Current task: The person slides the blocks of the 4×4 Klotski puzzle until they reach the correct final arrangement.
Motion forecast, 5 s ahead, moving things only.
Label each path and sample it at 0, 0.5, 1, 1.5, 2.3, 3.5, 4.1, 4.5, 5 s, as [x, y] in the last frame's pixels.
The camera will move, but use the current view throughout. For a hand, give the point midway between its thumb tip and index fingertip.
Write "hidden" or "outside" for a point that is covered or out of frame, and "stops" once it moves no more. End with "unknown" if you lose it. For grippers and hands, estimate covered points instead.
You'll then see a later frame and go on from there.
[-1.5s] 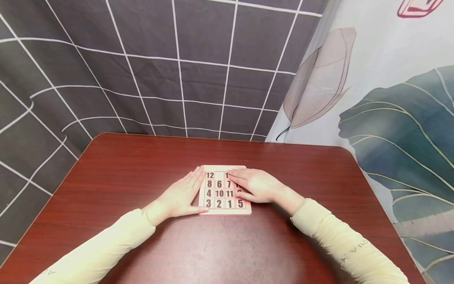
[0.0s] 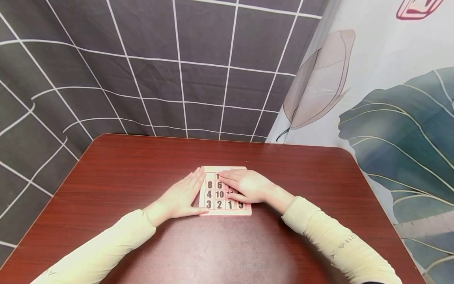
number 3 tile: [209, 204] [209, 204] [209, 204] [209, 204] [209, 204] [209, 204] [209, 200] [209, 195] [209, 194]
right hand: [226, 187] [223, 191] [217, 196] [216, 189] [216, 204] [215, 207] [216, 210] [216, 202] [226, 211]

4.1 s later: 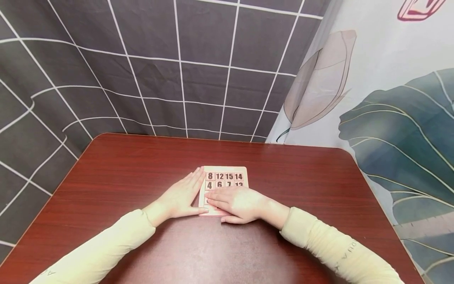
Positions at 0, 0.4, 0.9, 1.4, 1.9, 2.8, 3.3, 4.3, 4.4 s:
number 2 tile: [219, 205] [219, 205] [219, 206] [216, 206] [208, 204] stops
number 1 tile: hidden hidden hidden hidden hidden [229, 205] [219, 205] stops
right hand: [216, 210] [216, 202] [226, 212] [223, 216] [216, 214] [236, 218] [227, 218] [250, 217] [251, 218]

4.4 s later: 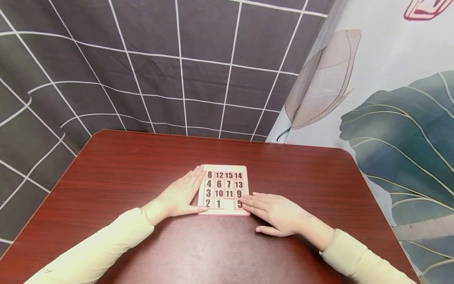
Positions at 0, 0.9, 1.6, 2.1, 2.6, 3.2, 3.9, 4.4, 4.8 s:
number 5 tile: [240, 204] [229, 205] stops
number 9 tile: [239, 194] [239, 194] [240, 198] [240, 204] stops
number 13 tile: [238, 185] [238, 185] [238, 185] [238, 185] [239, 185] [239, 194] stops
number 14 tile: [238, 176] [238, 176] [238, 176] [238, 176] [238, 176] [238, 176] [238, 177] [238, 181] [238, 186]
right hand: [251, 218] [243, 216] [248, 214] [249, 220] [246, 199] [247, 207] [245, 192] [244, 193] [245, 200]

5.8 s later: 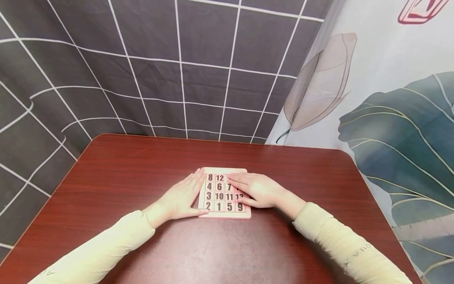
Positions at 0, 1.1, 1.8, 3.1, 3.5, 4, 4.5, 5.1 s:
number 12 tile: [220, 178] [220, 178] [220, 178] [228, 177] hidden hidden hidden [230, 178]
number 8 tile: [210, 177] [210, 177] [210, 177] [210, 177] [211, 178] [217, 178] stops
right hand: [235, 192] [234, 189] [229, 189] [231, 189] [218, 189] [221, 188] [226, 189] [217, 198]

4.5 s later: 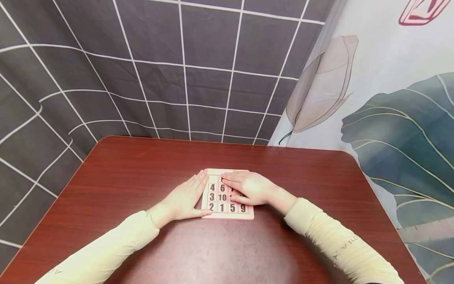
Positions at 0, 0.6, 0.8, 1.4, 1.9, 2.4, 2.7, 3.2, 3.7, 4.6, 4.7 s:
number 4 tile: [212, 188] [213, 187] [213, 183] stops
number 3 tile: [212, 197] [212, 197] [212, 197] [212, 197] [212, 196] [213, 188] stops
number 2 tile: [211, 207] [211, 207] [211, 207] [211, 207] [211, 207] [211, 207] [211, 207] [212, 204] [212, 197] stops
right hand: [228, 190] [220, 199] [219, 195] [220, 195] [220, 210] [219, 201] [221, 210] [221, 218] [221, 209] [232, 221] [230, 221]

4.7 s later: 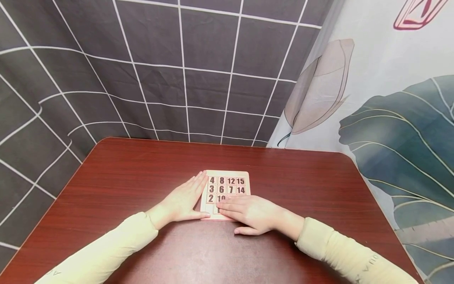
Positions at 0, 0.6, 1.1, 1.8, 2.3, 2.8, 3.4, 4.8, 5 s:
number 5 tile: hidden hidden [230, 209] [224, 209] stops
number 9 tile: hidden hidden hidden hidden hidden [242, 209] [232, 209] stops
number 13 tile: hidden hidden hidden hidden hidden [241, 199] [241, 199] [242, 209] [242, 209]
right hand: [229, 222] [220, 220] [237, 220] [233, 222] [234, 221] [253, 224] [244, 225] [253, 223] [252, 219]

